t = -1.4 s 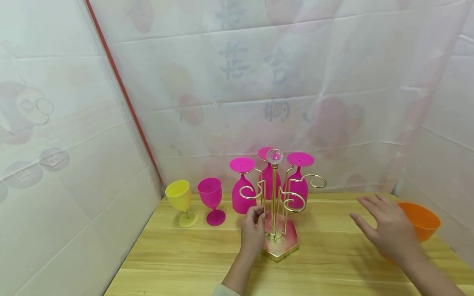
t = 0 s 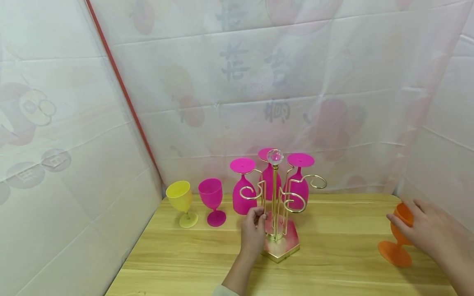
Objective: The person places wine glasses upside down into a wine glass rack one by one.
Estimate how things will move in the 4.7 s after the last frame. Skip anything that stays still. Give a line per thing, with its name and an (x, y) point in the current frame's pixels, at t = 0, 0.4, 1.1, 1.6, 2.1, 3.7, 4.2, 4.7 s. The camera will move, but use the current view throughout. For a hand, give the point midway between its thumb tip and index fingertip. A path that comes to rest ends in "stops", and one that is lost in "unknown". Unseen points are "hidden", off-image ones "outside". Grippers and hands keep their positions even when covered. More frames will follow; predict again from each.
orange plastic wine glass: (406, 232) (406, 232) (406, 233) (402, 234) (381, 233) hidden hidden (322, 244)
left hand: (269, 215) (269, 215) (269, 215) (269, 214) (268, 213) (271, 217) (274, 218) (282, 223)
right hand: (402, 212) (403, 210) (405, 212) (400, 213) (389, 211) unknown

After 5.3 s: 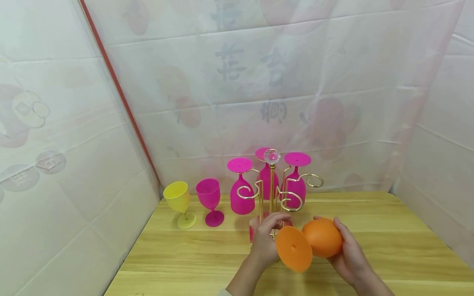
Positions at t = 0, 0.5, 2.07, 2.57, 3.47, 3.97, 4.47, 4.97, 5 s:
orange plastic wine glass: (313, 241) (311, 239) (301, 235) (301, 232) (302, 230) (304, 230) (305, 229) (309, 225) (309, 224)
left hand: (298, 230) (304, 232) (313, 238) (312, 237) (311, 238) (311, 237) (307, 229) stops
right hand: (332, 222) (329, 222) (319, 227) (320, 224) (311, 232) (312, 232) (315, 228) (321, 222) (321, 221)

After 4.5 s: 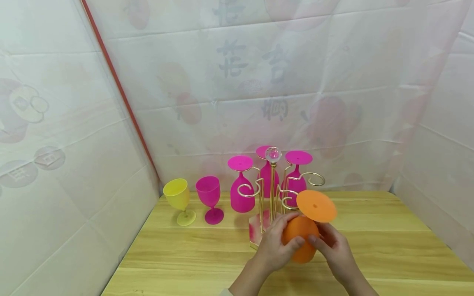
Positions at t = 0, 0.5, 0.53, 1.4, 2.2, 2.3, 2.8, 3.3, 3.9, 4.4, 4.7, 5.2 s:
orange plastic wine glass: (305, 229) (310, 224) (310, 224) (309, 216) (308, 209) (308, 209) (306, 207) (305, 206) (307, 206) (308, 206) stops
left hand: (308, 228) (307, 227) (307, 227) (308, 224) (307, 214) (307, 213) (303, 212) (302, 211) (306, 211) (307, 211) stops
right hand: (315, 228) (321, 221) (322, 221) (322, 213) (319, 206) (318, 205) (314, 203) (313, 202) (314, 202) (316, 202) (317, 201) (321, 203)

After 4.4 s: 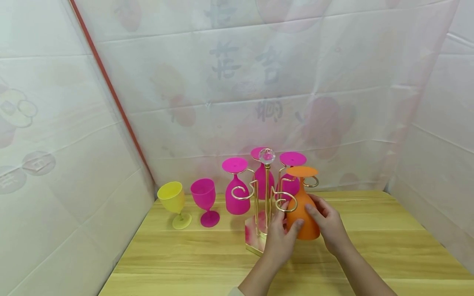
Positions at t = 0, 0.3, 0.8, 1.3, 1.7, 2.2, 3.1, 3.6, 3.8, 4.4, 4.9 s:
left hand: (302, 212) (303, 211) (305, 212) (305, 216) (303, 217) (301, 216) (301, 217) (302, 217) (302, 217) (302, 220) (297, 224)

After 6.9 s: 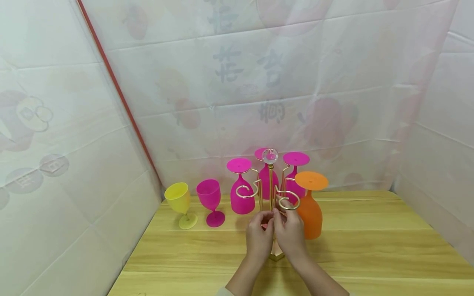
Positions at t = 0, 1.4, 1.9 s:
right hand: (278, 206) (275, 190) unknown

